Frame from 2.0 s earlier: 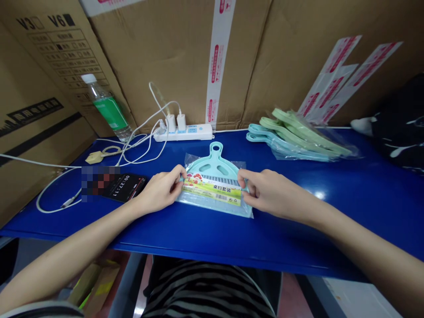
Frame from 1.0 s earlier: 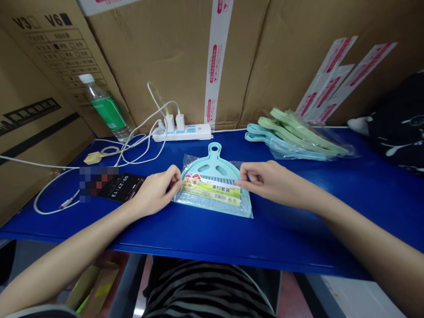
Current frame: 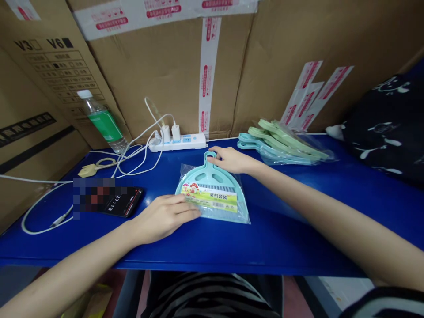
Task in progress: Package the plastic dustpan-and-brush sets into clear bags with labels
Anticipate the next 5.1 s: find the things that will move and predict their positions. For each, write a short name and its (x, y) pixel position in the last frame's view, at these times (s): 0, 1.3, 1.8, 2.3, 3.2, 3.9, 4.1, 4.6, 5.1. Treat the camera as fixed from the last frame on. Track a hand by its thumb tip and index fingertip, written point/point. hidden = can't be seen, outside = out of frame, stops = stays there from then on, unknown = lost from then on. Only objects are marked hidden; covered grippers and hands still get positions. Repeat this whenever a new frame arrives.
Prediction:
light blue dustpan: (211, 190) (206, 171) (203, 168) (195, 164) stops
light blue brush: (211, 184) (203, 170) (200, 167) (192, 163) stops
yellow paper label: (210, 198) (213, 175) (211, 171) (202, 165) stops
clear plastic bag: (212, 194) (207, 175) (204, 171) (196, 167) stops
stack of bagged dustpan sets: (282, 147) hidden (279, 147) (261, 158) (244, 158) (254, 158) stops
light green dustpan: (290, 139) hidden (283, 140) (263, 148) (252, 145) (262, 151) stops
left hand: (189, 217)/(202, 216) (209, 205)/(216, 203) (205, 205)/(216, 196) (201, 203)/(211, 185) (204, 212)/(214, 206) (195, 208)/(210, 199) (194, 209)/(209, 200) (193, 209)/(213, 198) (194, 209)/(210, 200)

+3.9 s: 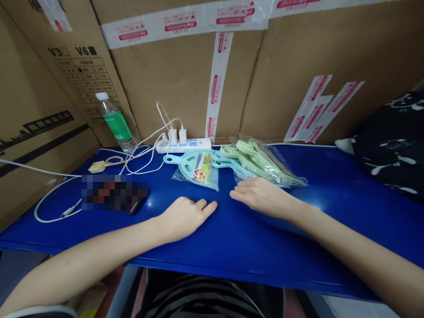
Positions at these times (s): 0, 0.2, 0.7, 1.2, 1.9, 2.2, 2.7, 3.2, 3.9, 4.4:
right hand: (235, 191)/(239, 202) (234, 196)/(236, 204) (231, 202)/(234, 200) (232, 202)/(231, 197) stops

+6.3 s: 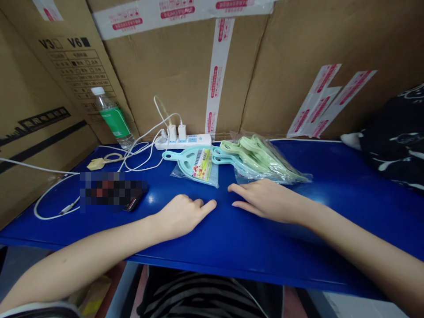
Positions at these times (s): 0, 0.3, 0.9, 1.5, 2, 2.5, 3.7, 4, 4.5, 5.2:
light blue dustpan: (196, 164) (196, 164) (196, 173) (200, 182) (207, 196) (202, 189) (204, 194) stops
light blue brush: (195, 163) (195, 163) (194, 171) (198, 180) (205, 194) (200, 189) (201, 193) stops
yellow paper label: (203, 164) (203, 164) (205, 173) (211, 183) (218, 197) (212, 189) (214, 196) (214, 196) (214, 196) (228, 203)
clear plastic bag: (197, 166) (197, 166) (199, 174) (204, 185) (211, 200) (205, 192) (217, 202) stops
stack of bagged dustpan sets: (261, 163) (261, 163) (267, 161) (283, 158) (289, 154) stops
light green dustpan: (270, 155) (270, 155) (277, 157) (295, 155) (304, 151) stops
left hand: (196, 209)/(209, 204) (196, 199)/(208, 195) (197, 196)/(206, 190) (210, 211)/(214, 209) (220, 237)/(219, 236) (216, 228)/(215, 227) (217, 237)/(209, 239) (218, 235)/(210, 237) (222, 237)/(217, 237) (220, 233)/(213, 236)
right hand: (232, 202)/(231, 195) (232, 202)/(230, 196) (233, 177)/(225, 172) (254, 163)/(242, 163) (255, 166)/(248, 163) (228, 236)/(222, 231) (229, 203)/(236, 204) (221, 196)/(234, 209) (228, 195)/(214, 198) (237, 197)/(230, 197)

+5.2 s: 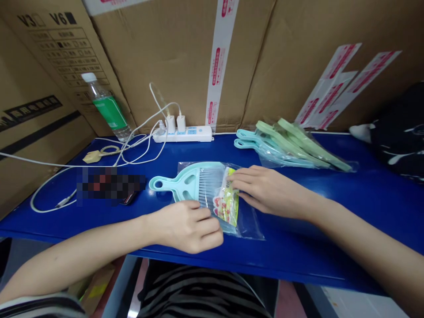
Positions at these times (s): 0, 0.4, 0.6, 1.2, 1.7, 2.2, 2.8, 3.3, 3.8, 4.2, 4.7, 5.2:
light blue dustpan: (203, 188) (202, 188) (201, 187) (197, 188) (196, 187) (201, 195) (216, 194) (223, 181) (224, 180) (223, 193) (222, 185) (233, 181)
light blue brush: (199, 188) (199, 188) (198, 187) (198, 186) (197, 187) (201, 194) (211, 194) (220, 180) (220, 179) (219, 193) (222, 186) (231, 185)
yellow paper label: (227, 197) (224, 196) (232, 193) (193, 149) (180, 151) (185, 150) stops
clear plastic bag: (217, 196) (217, 195) (218, 195) (218, 196) (218, 197) (218, 202) (219, 201) (230, 183) (75, 115) (108, 146) (105, 151) (105, 151)
left hand: (218, 229)/(210, 231) (219, 231)/(211, 232) (219, 232)/(211, 233) (217, 232)/(209, 234) (216, 233)/(208, 235) (187, 174)/(181, 164) (190, 170)/(197, 163) (203, 197)/(219, 187) (68, 163)/(90, 144) (124, 166)/(127, 152) (194, 202)/(193, 189) (201, 201)/(203, 187)
right hand: (237, 191)/(229, 192) (237, 190)/(222, 189) (237, 180)/(232, 185) (199, 142)/(184, 152) (183, 148)/(177, 151) (234, 176)/(230, 171) (232, 185)/(231, 158) (238, 171)/(240, 150) (239, 169)/(241, 148) (238, 183)/(236, 156) (210, 218)/(222, 216) (223, 214)/(237, 217)

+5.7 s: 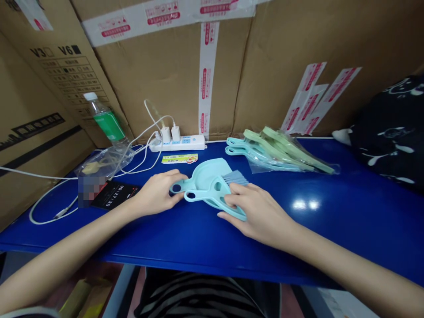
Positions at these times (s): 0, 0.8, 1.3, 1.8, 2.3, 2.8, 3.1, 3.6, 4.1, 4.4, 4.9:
light blue dustpan: (212, 173) (220, 146) (227, 145) stops
light blue brush: (224, 192) (236, 186) (241, 182) stops
light green dustpan: (293, 149) (293, 149) (293, 149) (287, 146) (228, 170) (217, 200) (218, 199) (220, 195) (220, 201) (219, 196) (219, 202)
green brush with gray bristles: hidden hidden hidden hidden (220, 169) (212, 197) (213, 196) (215, 192) (215, 196) (214, 192) (211, 197)
yellow paper label: hidden hidden hidden hidden (239, 163) (232, 191) (232, 192) (230, 190) (232, 198) (236, 186) (242, 172)
clear plastic bag: hidden hidden hidden (291, 146) (232, 167) (220, 198) (221, 196) (221, 187) (221, 188) (219, 182) (217, 189)
left hand: (186, 191)/(188, 184) (198, 140)/(203, 138) (200, 145)/(211, 134) (187, 185)/(197, 179) (192, 202)/(194, 177) (191, 215)/(195, 197) (189, 213)/(197, 195) (188, 206)/(198, 191) (186, 206)/(194, 189) (187, 206)/(195, 188) (181, 214)/(189, 191)
right hand: (220, 211)/(232, 216) (226, 212)/(237, 212) (261, 155)/(254, 151) (290, 148)/(287, 150) (218, 197)/(219, 206) (238, 172)/(233, 176) (235, 171)/(227, 172) (232, 171)/(233, 175) (233, 186)/(226, 176) (233, 175)/(227, 177) (234, 160)/(231, 169)

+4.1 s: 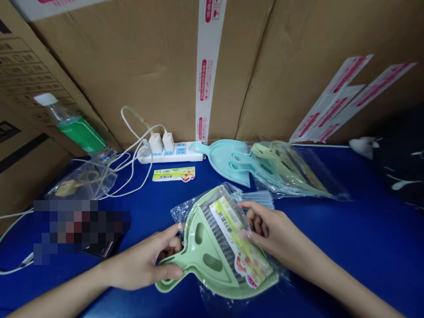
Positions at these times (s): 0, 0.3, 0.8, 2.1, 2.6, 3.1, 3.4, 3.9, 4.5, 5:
light green dustpan: (224, 247) (222, 244) (218, 250) (211, 271) (223, 273) (226, 237) (217, 252) (206, 242) (212, 227) (204, 168)
green brush with gray bristles: (219, 246) (218, 244) (214, 246) (209, 260) (215, 255) (221, 227) (213, 239) (209, 237) (227, 248) (263, 230)
yellow paper label: (238, 240) (242, 226) (246, 212) (173, 178) stops
clear plastic bag: (229, 249) (227, 247) (223, 251) (214, 278) (222, 278) (87, 247) (64, 200) (55, 196) stops
left hand: (184, 273)/(192, 230) (184, 273)/(194, 231) (177, 276)/(186, 230) (167, 281)/(190, 268) (175, 282)/(194, 275) (5, 309)/(8, 292) (23, 235)/(50, 220) (172, 265)/(173, 236) (186, 258)/(188, 240) (178, 158)/(178, 152)
right hand: (240, 228)/(231, 210) (240, 216)/(232, 213) (244, 202)/(237, 203) (225, 208)/(225, 213) (239, 242)/(221, 206) (247, 224)/(231, 191) (239, 235)/(224, 198) (214, 269)/(208, 252) (218, 285)/(227, 291) (233, 253)/(249, 255)

